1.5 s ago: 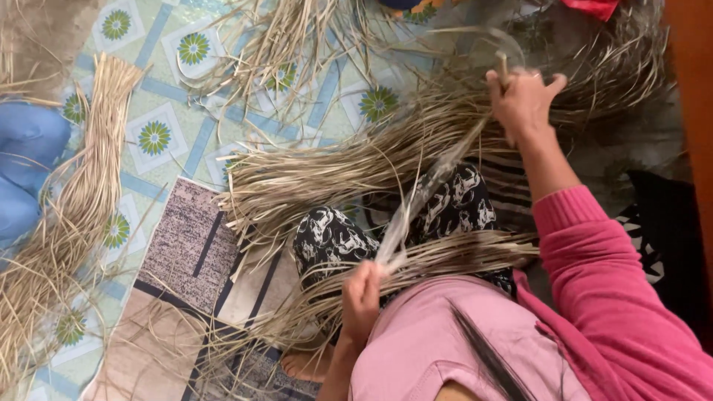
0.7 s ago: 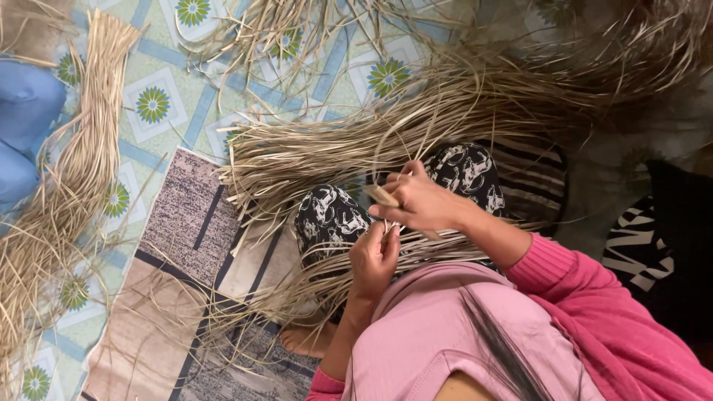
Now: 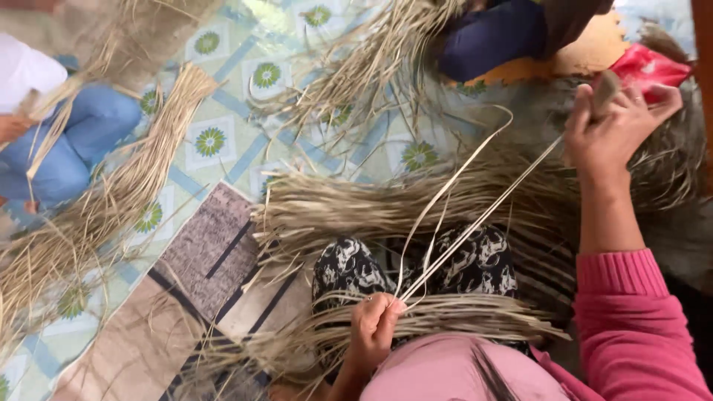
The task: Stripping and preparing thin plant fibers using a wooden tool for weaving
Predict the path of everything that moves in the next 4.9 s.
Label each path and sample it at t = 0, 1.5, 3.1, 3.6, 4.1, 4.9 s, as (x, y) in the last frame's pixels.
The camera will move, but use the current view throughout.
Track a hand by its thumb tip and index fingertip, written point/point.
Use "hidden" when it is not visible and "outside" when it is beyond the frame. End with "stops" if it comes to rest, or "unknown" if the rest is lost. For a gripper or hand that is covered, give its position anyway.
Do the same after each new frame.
flat wooden stripping tool: (603, 96) (413, 275) (454, 261) (455, 234) (456, 232) (458, 228)
small bunch of pale fiber strips: (474, 226) (436, 239) (439, 239) (438, 253) (456, 259) (448, 255)
left hand: (394, 299)/(399, 313) (419, 291)/(415, 291) (442, 296)/(448, 286) (438, 290)/(440, 299) (424, 298)/(424, 310) (430, 295)/(435, 307)
right hand: (580, 91)/(567, 116) (396, 272)/(415, 283) (435, 275)/(438, 268) (440, 233)/(457, 246) (519, 214)/(502, 201) (449, 228)/(463, 230)

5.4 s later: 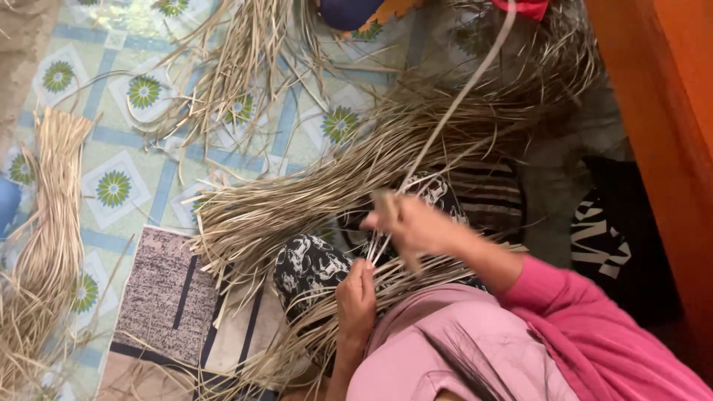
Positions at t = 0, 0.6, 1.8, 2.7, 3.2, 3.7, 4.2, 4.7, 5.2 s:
flat wooden stripping tool: (397, 229) (381, 261) (442, 122) (423, 217) (453, 155) (386, 207) (408, 205) (424, 242) (409, 261)
small bunch of pale fiber strips: (410, 178) (374, 220) (362, 189) (370, 244) (349, 218) (362, 233) (348, 248) (385, 213) (322, 321)
left hand: (366, 267)/(374, 278) (372, 277)/(376, 273) (341, 259)/(343, 244) (326, 278)/(330, 275) (340, 253)/(317, 242) (344, 243)/(346, 258) (307, 274)/(306, 285) (368, 257)/(376, 257) (178, 378)/(182, 383)
right hand: (386, 215)/(377, 216) (354, 253)/(382, 262) (419, 137)/(416, 143) (431, 224)/(400, 209) (436, 140)/(452, 153) (372, 209)/(381, 210) (420, 230)/(411, 200) (431, 247)/(429, 238) (489, 259)/(481, 250)

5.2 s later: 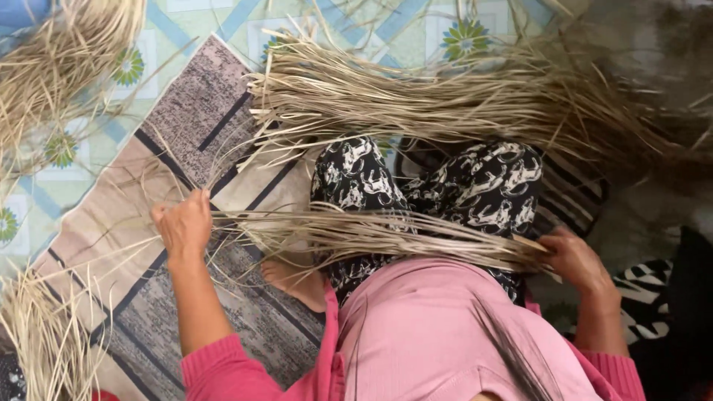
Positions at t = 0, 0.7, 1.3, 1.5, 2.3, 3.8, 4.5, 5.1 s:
flat wooden stripping tool: (479, 219) (441, 231) (439, 180) (448, 189) outside (660, 90) (472, 194) (690, 68)
small bunch of pale fiber strips: hidden (401, 122) (479, 168) (490, 169) (603, 117) (537, 183) (529, 171) (518, 169)
left hand: (207, 193)/(207, 200) (396, 142)/(403, 148) (439, 211)/(438, 202) (436, 204)/(432, 203) (407, 173)/(410, 178) (464, 229)/(461, 240) (458, 214)/(464, 207) (459, 211)/(463, 225)
right hand: (541, 261)/(537, 249) (455, 231)/(451, 220) (428, 186)/(435, 187) (426, 175)/(446, 200) outside (648, 81)/(637, 96) (466, 189)/(476, 202) (679, 68)/(663, 93)

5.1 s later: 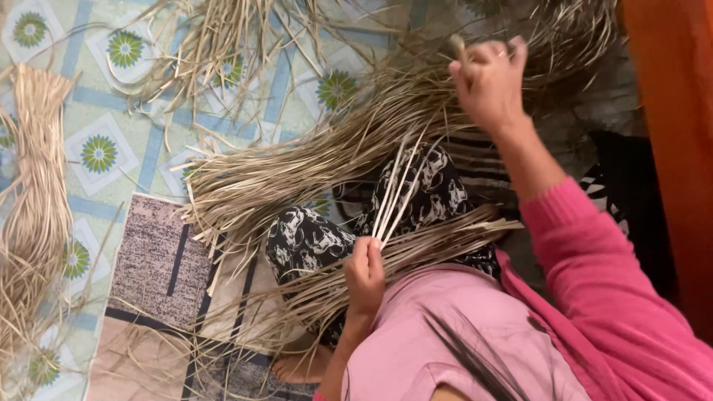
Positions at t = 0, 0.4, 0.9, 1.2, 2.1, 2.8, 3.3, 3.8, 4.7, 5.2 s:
flat wooden stripping tool: (462, 58) (391, 182) (369, 225) (374, 222) (376, 243) (405, 153) (374, 230) (479, 69) (408, 153) (396, 265)
small bunch of pale fiber strips: (398, 189) (383, 209) (393, 187) (394, 184) (371, 224) (400, 214) (381, 236) (428, 194) (409, 207) (393, 190)
left hand: (375, 246)/(386, 255) (372, 232)/(379, 235) (384, 243)/(379, 241) (381, 239)/(386, 240) (380, 260)/(382, 269) (382, 274)/(383, 292) (387, 255)/(389, 265) (380, 276)/(384, 292) (394, 259)/(394, 282) (378, 230)/(384, 243)
right hand: (453, 63)/(462, 80) (380, 189)/(400, 205) (357, 231)/(381, 231) (362, 224)/(385, 229) (366, 254)/(352, 244) (410, 137)/(408, 157) (365, 237)/(385, 246) (466, 80)/(485, 114) (409, 151)/(416, 157) (379, 255)/(372, 238)

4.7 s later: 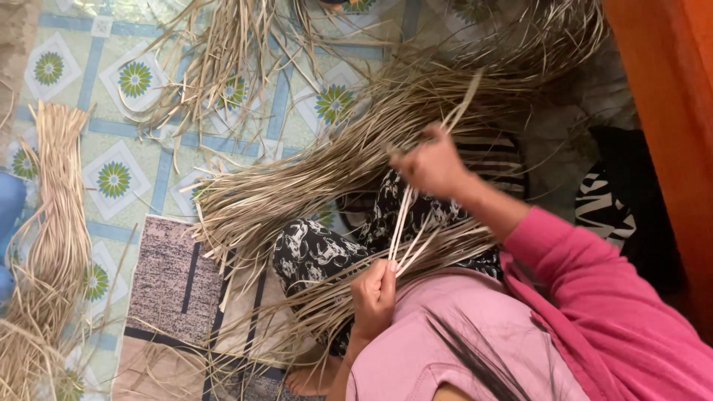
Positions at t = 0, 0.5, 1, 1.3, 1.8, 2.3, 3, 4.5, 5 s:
flat wooden stripping tool: (401, 158) (392, 269) (377, 211) (462, 71) (370, 252) (432, 104) (349, 260) (409, 140) (357, 236)
small bunch of pale fiber strips: (404, 212) (387, 195) (397, 194) (414, 192) (379, 210) (385, 223) (393, 212) (363, 251) (370, 243)
left hand: (392, 263)/(393, 286) (375, 235)/(382, 249) (377, 255)/(378, 260) (359, 283)/(364, 291) (373, 270)/(372, 276) (345, 309)/(349, 325) (373, 283)/(374, 279) (306, 328)/(320, 330) (378, 258)/(371, 255)
right hand: (401, 156)/(409, 162) (375, 261)/(368, 244) (365, 206)/(383, 220) (443, 76)/(449, 86) (355, 257)/(377, 258) (419, 105)/(421, 120) (346, 273)/(379, 273) (400, 143)/(415, 165) (347, 243)/(373, 247)

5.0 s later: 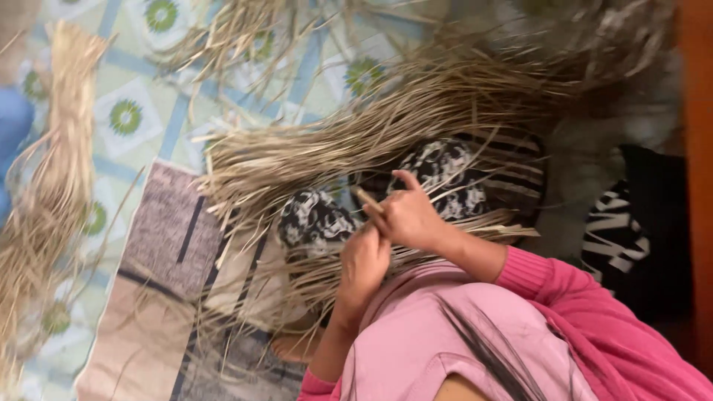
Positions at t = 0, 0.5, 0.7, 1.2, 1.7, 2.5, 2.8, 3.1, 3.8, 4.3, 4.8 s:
flat wooden stripping tool: (374, 207) (379, 210) (396, 180) (449, 114) (405, 153) (434, 100) (377, 202) (409, 143) (385, 213) (427, 112) (395, 249)
small bunch of pale fiber strips: (384, 217) (398, 214) (400, 215) (407, 207) (392, 209) (409, 188) (393, 219) (401, 204) (374, 227) (407, 200) (398, 206)
left hand: (389, 235)/(382, 231) (387, 249)/(387, 267) (387, 258)/(394, 265) (366, 268)/(375, 279) (381, 239)/(385, 255) (381, 248)/(384, 262) (388, 240)/(394, 244) (384, 250)/(390, 261) (370, 233)/(372, 241) (381, 259)/(386, 268) (378, 236)/(382, 247)
right hand: (364, 212)/(387, 221) (366, 210)/(380, 220) (385, 179)/(383, 181) (440, 110)/(455, 132) (402, 161)/(414, 177) (426, 108)/(434, 111) (365, 216)/(383, 231) (402, 146)/(418, 169) (357, 212)/(380, 236) (423, 116)/(424, 111) (378, 243)/(373, 229)

